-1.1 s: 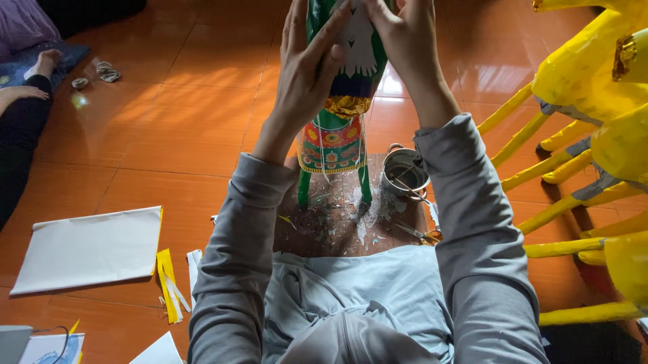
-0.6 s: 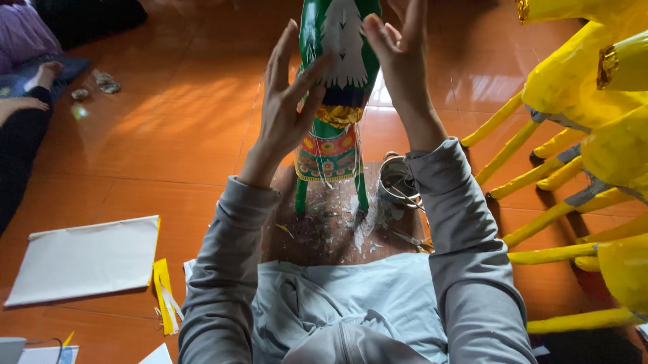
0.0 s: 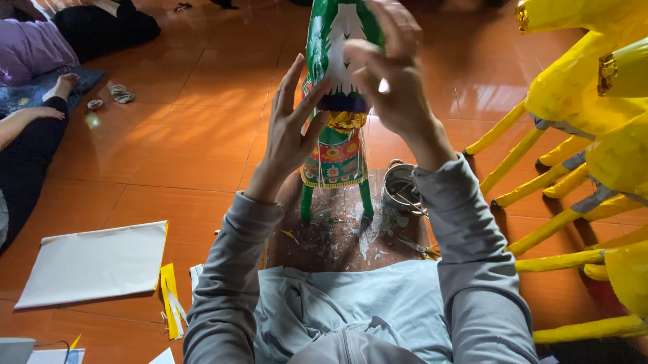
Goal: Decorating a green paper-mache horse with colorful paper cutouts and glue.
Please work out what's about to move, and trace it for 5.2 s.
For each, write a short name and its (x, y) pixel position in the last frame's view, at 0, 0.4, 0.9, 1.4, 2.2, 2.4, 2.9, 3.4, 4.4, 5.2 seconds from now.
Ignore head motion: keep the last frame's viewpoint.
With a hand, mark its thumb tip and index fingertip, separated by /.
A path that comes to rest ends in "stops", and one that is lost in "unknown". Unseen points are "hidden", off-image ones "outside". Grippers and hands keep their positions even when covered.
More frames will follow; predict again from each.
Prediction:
left hand: (325, 108)/(327, 78) (322, 116)/(322, 85) (319, 76)/(318, 37) (318, 78)/(319, 42) (308, 120)/(312, 81) (299, 121)/(303, 81) (318, 121)/(323, 80) (339, 130)/(337, 89) (253, 142)/(248, 125) (295, 265)/(298, 265)
right hand: (353, 76)/(349, 49) (386, 111)/(379, 78) (379, 90)/(379, 56) (376, 75)/(371, 49) (373, 110)/(363, 84) (376, 86)/(371, 51) (377, 64)/(358, 32) (369, 121)/(360, 88) (401, 251)/(398, 248) (433, 271)/(425, 263)

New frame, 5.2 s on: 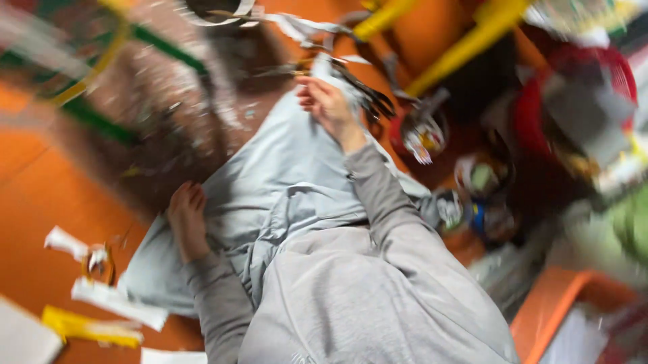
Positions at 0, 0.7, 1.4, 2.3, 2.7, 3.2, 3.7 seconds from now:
paper eye cutout: hidden hidden hidden (375, 180) (345, 196) (345, 183) (335, 186)
left hand: (182, 188)/(186, 181) (171, 175)/(176, 167) (173, 175)/(179, 169) (271, 184)/(273, 172) (346, 194)/(348, 189) (335, 184)/(342, 178) (323, 186)/(333, 180)
right hand: (314, 82)/(302, 78) (484, 145)/(474, 152) (446, 193)/(445, 191) (383, 176)/(379, 171) (412, 185)/(412, 187) (422, 210)/(430, 212) (434, 216)/(433, 220)

